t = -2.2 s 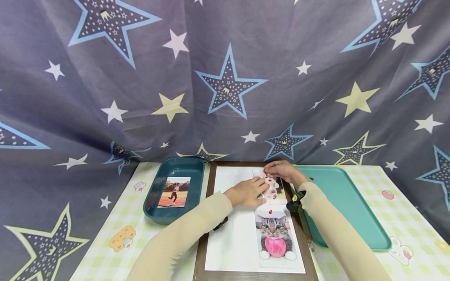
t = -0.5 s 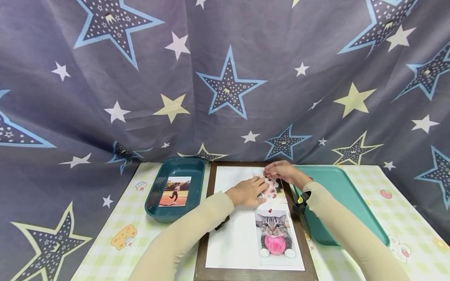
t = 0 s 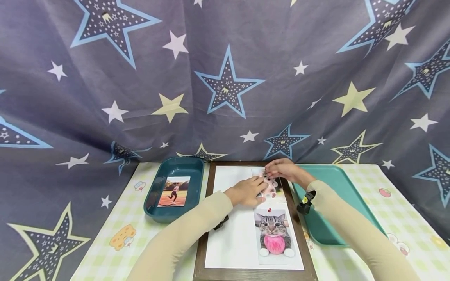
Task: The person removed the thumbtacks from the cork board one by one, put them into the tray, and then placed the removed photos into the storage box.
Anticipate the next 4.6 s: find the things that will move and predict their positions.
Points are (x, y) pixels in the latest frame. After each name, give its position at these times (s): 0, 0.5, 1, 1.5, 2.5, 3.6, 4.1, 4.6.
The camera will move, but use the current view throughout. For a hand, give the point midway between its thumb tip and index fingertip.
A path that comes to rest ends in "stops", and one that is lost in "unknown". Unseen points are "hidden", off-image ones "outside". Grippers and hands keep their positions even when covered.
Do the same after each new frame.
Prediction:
red thumbtack: (266, 169) (274, 168) (281, 165) (292, 161) (310, 164) (320, 171) (320, 174) (317, 176)
right hand: (260, 168) (267, 165) (274, 164) (285, 162) (301, 162) (310, 168) (309, 173) (308, 174)

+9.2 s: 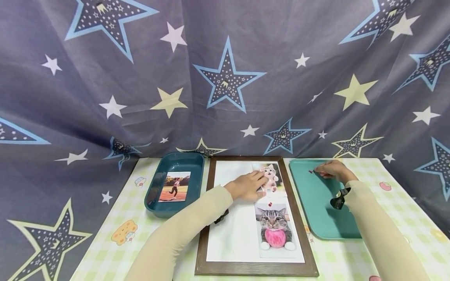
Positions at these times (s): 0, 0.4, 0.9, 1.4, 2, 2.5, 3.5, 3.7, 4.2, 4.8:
right hand: (307, 170) (307, 170) (307, 170) (307, 170) (308, 169) (309, 164) (272, 155) (269, 155) (265, 158) (265, 159)

